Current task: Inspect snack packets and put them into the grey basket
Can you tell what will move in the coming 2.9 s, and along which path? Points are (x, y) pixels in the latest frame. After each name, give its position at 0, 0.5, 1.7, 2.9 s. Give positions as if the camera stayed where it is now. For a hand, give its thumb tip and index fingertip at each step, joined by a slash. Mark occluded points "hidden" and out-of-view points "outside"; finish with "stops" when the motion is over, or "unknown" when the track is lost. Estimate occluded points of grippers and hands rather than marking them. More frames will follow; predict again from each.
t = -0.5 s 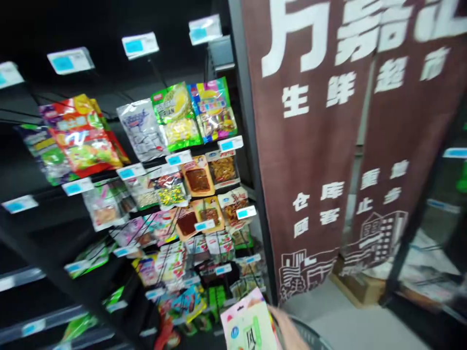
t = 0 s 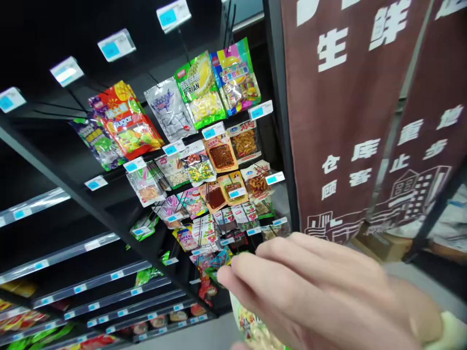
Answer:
green and white chicken feet packet: (267, 318) outside outside outside
pink juice roll candy packet: (243, 282) (213, 313) outside outside
right hand: (234, 295)/(230, 280) (227, 335)/(227, 313) outside (332, 332)/(339, 326)

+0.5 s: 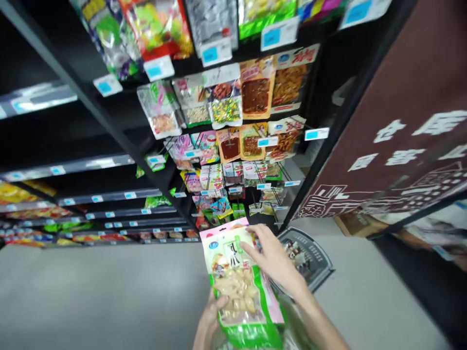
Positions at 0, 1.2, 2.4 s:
green and white chicken feet packet: (236, 284) (234, 298) (309, 272)
pink juice roll candy packet: (219, 234) (209, 257) (188, 274)
left hand: (230, 295)/(223, 272) (215, 282)/(225, 279) (188, 288)/(186, 275)
right hand: (244, 246)/(245, 233) (239, 267)/(245, 260) (318, 260)/(322, 258)

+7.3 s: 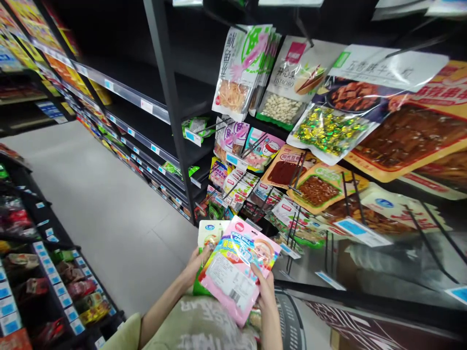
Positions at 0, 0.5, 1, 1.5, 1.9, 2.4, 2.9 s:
pink juice roll candy packet: (239, 268) (241, 273) (239, 254) (231, 257) (228, 267) (220, 266) (203, 234)
green and white chicken feet packet: (207, 253) (217, 258) (219, 281) (205, 275) (193, 260) (181, 262) (150, 241)
left hand: (210, 245)/(212, 245) (218, 261)/(226, 262) (233, 297)/(235, 263) (220, 264)/(220, 265) (207, 262)/(207, 260) (181, 259)/(179, 254) (142, 236)/(140, 232)
right hand: (252, 264)/(254, 260) (241, 262)/(241, 264) (228, 266)/(226, 259) (247, 248)/(249, 245) (239, 252)/(240, 245) (228, 249)/(227, 243) (209, 228)/(213, 230)

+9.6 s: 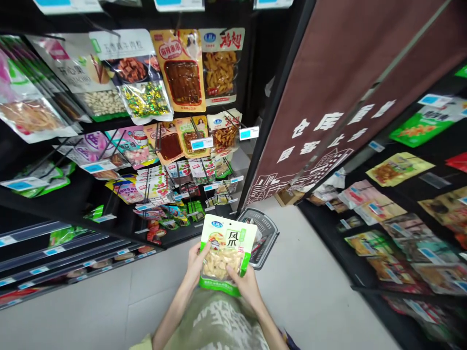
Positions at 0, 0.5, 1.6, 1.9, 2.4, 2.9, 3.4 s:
green and white chicken feet packet: (225, 254) (242, 243) (235, 201) (232, 187) (236, 183) stops
left hand: (212, 243)/(213, 241) (234, 224)/(237, 225) (229, 193)/(229, 197) (227, 182)/(228, 183) (228, 179)/(229, 180) stops

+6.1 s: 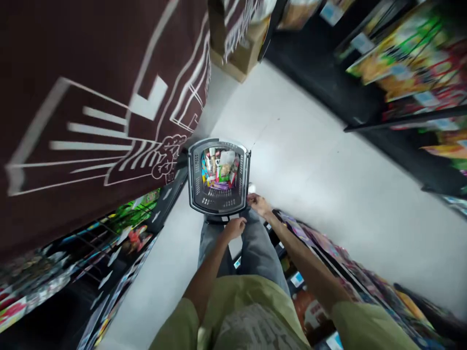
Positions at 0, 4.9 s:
right hand: (249, 201)/(246, 198) outside

